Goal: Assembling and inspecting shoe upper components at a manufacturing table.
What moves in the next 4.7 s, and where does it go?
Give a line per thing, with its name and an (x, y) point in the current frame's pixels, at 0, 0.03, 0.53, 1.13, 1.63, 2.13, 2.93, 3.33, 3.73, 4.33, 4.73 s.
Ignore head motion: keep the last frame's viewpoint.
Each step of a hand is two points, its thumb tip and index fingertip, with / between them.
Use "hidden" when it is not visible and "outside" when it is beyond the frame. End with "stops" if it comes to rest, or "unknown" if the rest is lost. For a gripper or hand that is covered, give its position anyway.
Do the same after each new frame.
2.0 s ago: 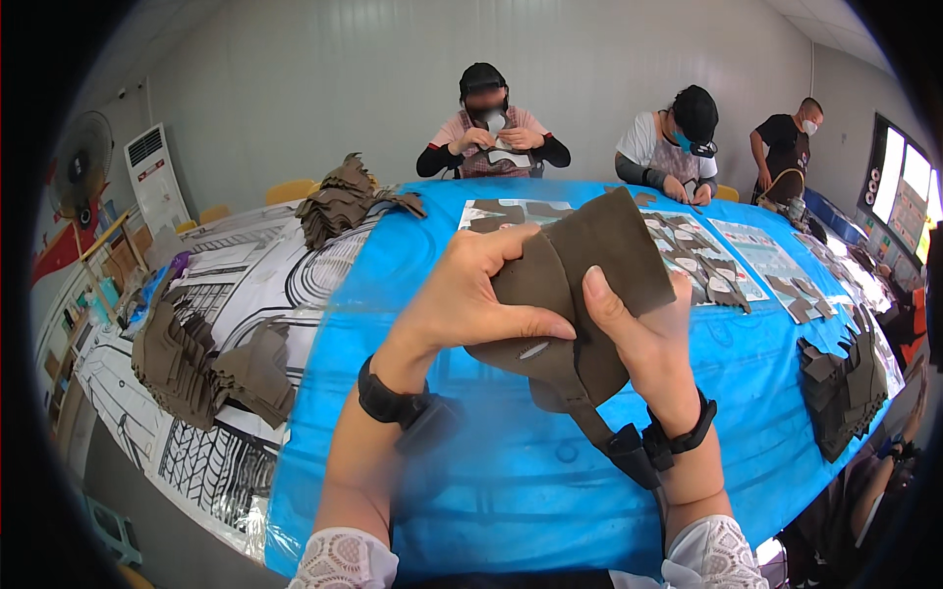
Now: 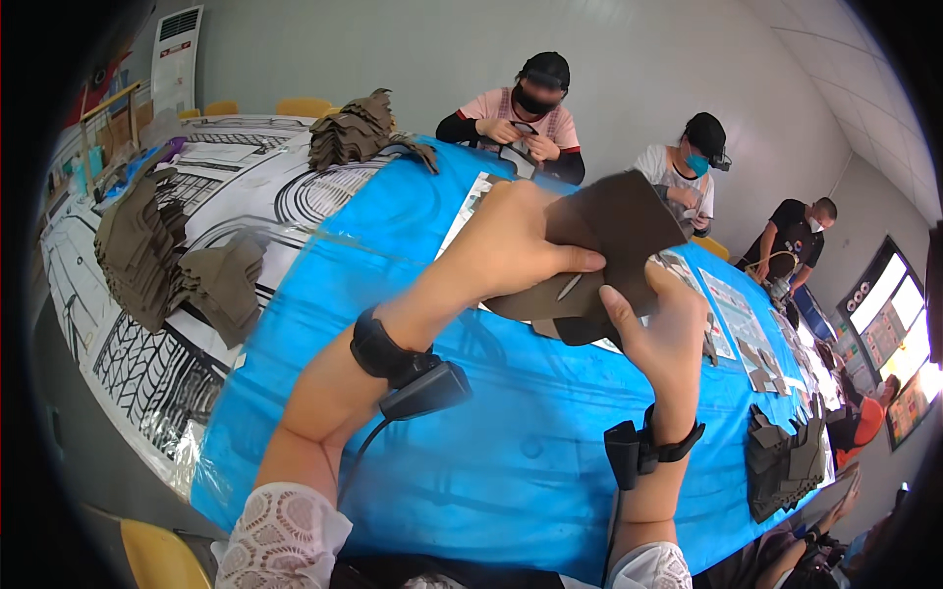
dark brown shoe upper: (592, 262) (594, 266) (595, 265) (592, 264) (598, 284) (595, 269) (557, 274) (556, 241) (589, 271) (593, 253) (592, 257)
left hand: (588, 269)/(588, 234) (589, 268)/(588, 234) (586, 276)/(576, 246) (597, 222)/(575, 220) (602, 248)/(590, 235) (591, 241)/(584, 213) (565, 266)/(584, 247) (562, 214)/(546, 217) (532, 159)/(576, 185) (587, 248)/(583, 232) (585, 254)/(580, 239)
right hand: (610, 282)/(638, 295) (609, 283)/(639, 300) (593, 293)/(633, 308) (590, 288)/(628, 308) (585, 286)/(609, 293) (587, 293)/(620, 309) (588, 288)/(588, 275) (575, 290)/(586, 287) (598, 288)/(624, 312) (629, 281)/(647, 245) (630, 287)/(629, 266)

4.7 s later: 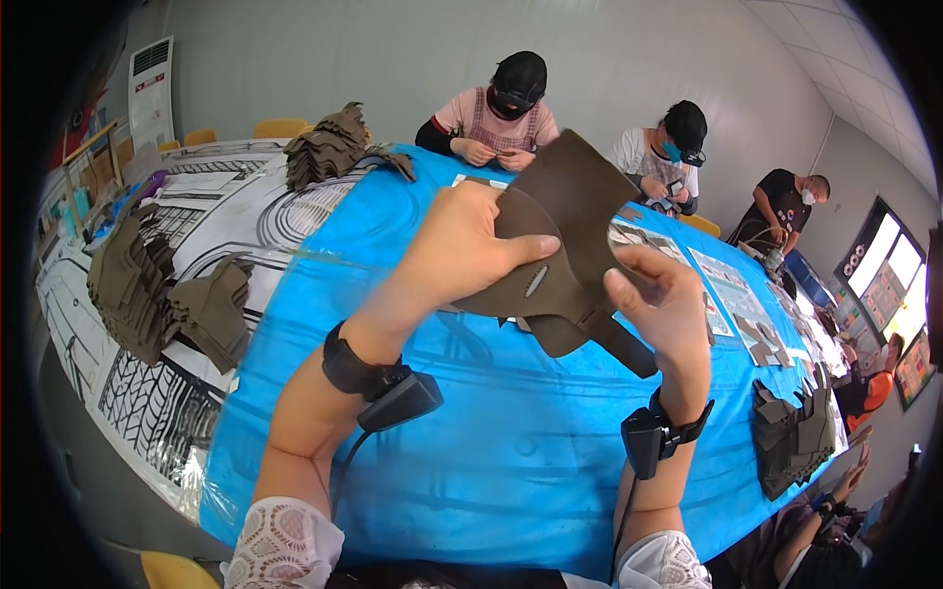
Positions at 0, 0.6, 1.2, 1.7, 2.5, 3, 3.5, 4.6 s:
dark brown shoe upper: (561, 247) (579, 283) (574, 266) (542, 245) (544, 260) (545, 257) (558, 277) (581, 246)
left hand: (552, 245)/(547, 230) (567, 276)/(572, 236) (569, 212)/(536, 229) (540, 179)/(513, 196) (547, 193)/(506, 215) (548, 192)/(499, 215) (565, 212)/(518, 223) (521, 152)/(512, 182)
right hand: (604, 274)/(602, 253) (560, 284)/(574, 257) (563, 284)/(608, 307) (707, 419)/(757, 319) (605, 510)/(692, 511) (571, 566)/outside (606, 265)/(587, 253) (600, 253)/(605, 240)

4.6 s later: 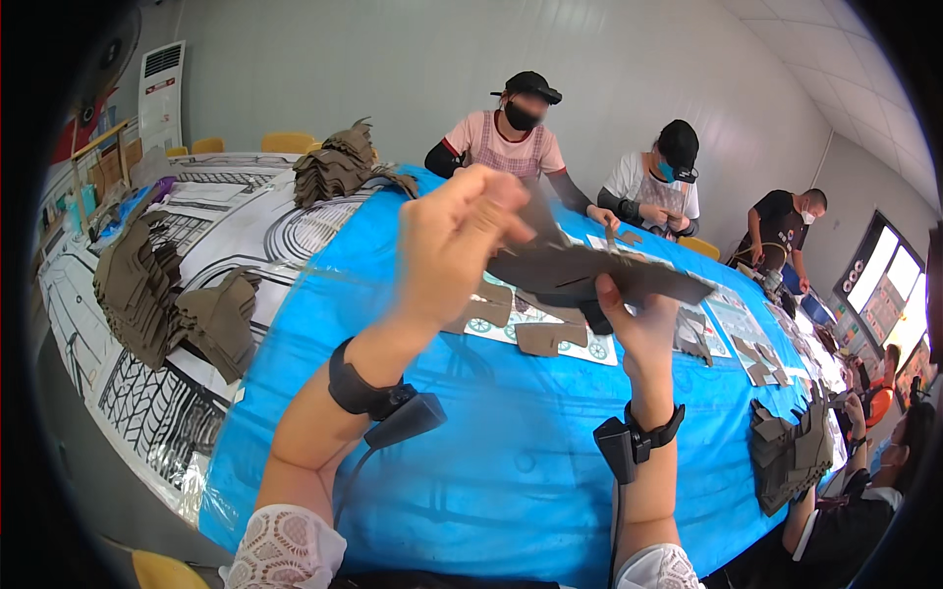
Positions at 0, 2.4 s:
dark brown shoe upper: (582, 272) (543, 271)
left hand: (528, 185)/(518, 211) (537, 214)/(543, 208)
right hand: (600, 279)/(605, 266) (584, 289)/(586, 285)

